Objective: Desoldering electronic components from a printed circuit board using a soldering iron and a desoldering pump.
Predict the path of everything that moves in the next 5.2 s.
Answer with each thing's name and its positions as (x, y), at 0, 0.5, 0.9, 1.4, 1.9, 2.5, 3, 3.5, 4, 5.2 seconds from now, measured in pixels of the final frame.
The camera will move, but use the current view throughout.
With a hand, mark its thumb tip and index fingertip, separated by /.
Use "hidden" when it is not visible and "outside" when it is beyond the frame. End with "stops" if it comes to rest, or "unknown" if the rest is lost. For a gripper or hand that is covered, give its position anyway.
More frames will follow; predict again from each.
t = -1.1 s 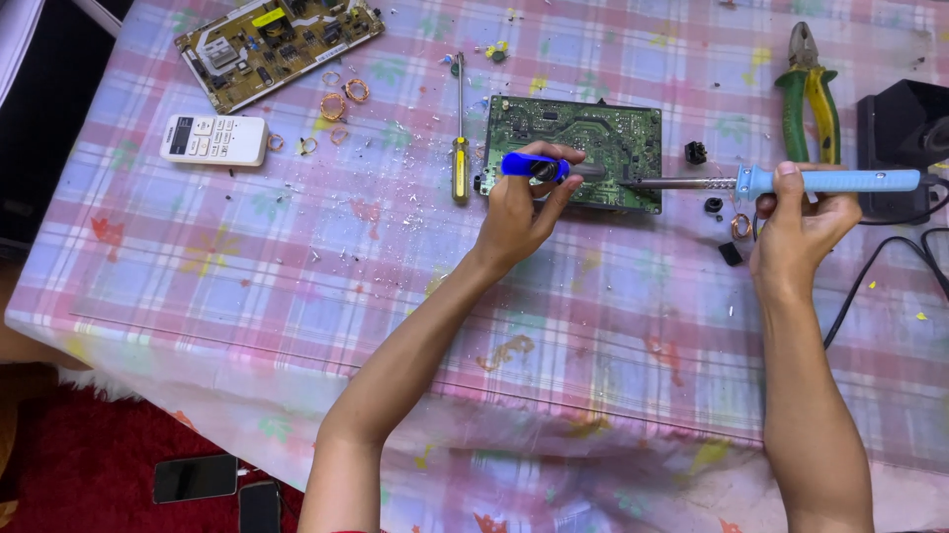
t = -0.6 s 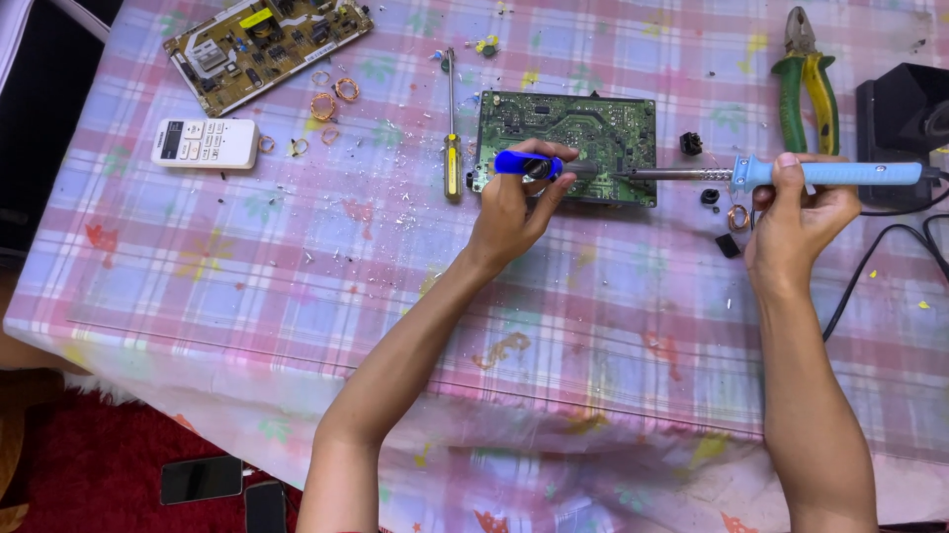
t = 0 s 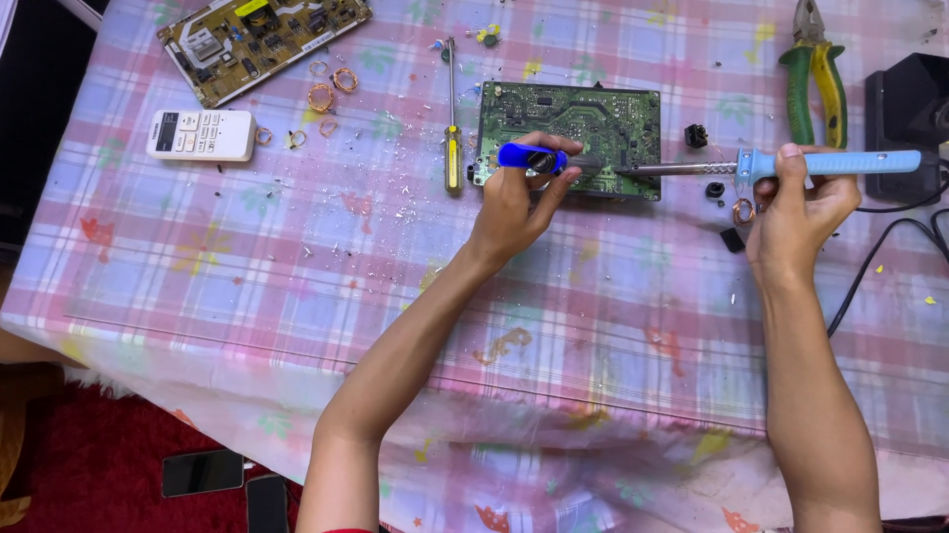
light blue soldering iron: (771, 166) (769, 167) (767, 167) (770, 163) (768, 161) (767, 163) (765, 160) (809, 160) (808, 165) (793, 158)
blue and silver desoldering pump: (552, 160) (548, 161) (551, 163) (549, 161) (554, 164) (551, 164) (553, 163) (523, 141) (517, 144) (453, 96)
green circuit board: (568, 141) (568, 141) (568, 141) (568, 141) (568, 141) (568, 141) (572, 123) (574, 122) (574, 122) (568, 132)
left hand: (572, 174)/(560, 148) (571, 173)/(556, 148) (572, 172)/(560, 145) (573, 170)/(557, 146) (577, 175)/(562, 152) (576, 178)/(559, 151) (576, 175)/(561, 149) (548, 152)/(530, 125) (543, 154)/(523, 130) (475, 104)/(462, 87)
right hand: (790, 147)/(795, 161) (791, 142)/(795, 164) (787, 143)/(791, 166) (788, 140)/(788, 159) (792, 140)/(792, 156) (796, 143)/(797, 161) (790, 139)/(789, 156) (857, 142)/(856, 159) (859, 142)/(860, 160) (823, 138)/(823, 155)

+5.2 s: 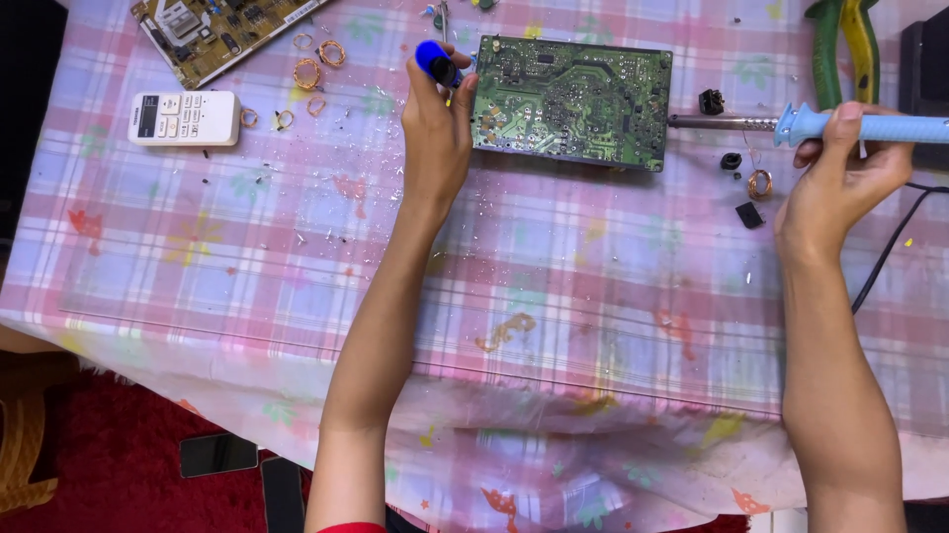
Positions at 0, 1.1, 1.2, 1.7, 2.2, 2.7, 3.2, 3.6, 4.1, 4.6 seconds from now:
light blue soldering iron: (819, 126) (793, 147) (792, 148) (791, 145) (792, 126) (747, 69) (770, 116) (784, 171) (746, 247) (681, 277)
blue and silver desoldering pump: (443, 68) (552, 134) (553, 134) (552, 131) (557, 129) (551, 129) (545, 125) (540, 120) stops
green circuit board: (571, 104) (576, 129) stops
left hand: (468, 76)/(453, 58) (578, 149)/(566, 121) (577, 147)/(565, 120) (577, 144)/(567, 119) (582, 145)/(571, 114) (575, 145)/(565, 114) (571, 141)/(560, 112) (564, 132)/(555, 105) stops
right hand: (853, 102)/(852, 122) (842, 120)/(841, 142) (842, 118)/(842, 143) (837, 114)/(838, 142) (823, 95)/(830, 109) (733, 33)/(747, 50) (809, 77)/(819, 87) (816, 157)/(829, 168) (754, 247)/(768, 247) (675, 288)/(678, 280)

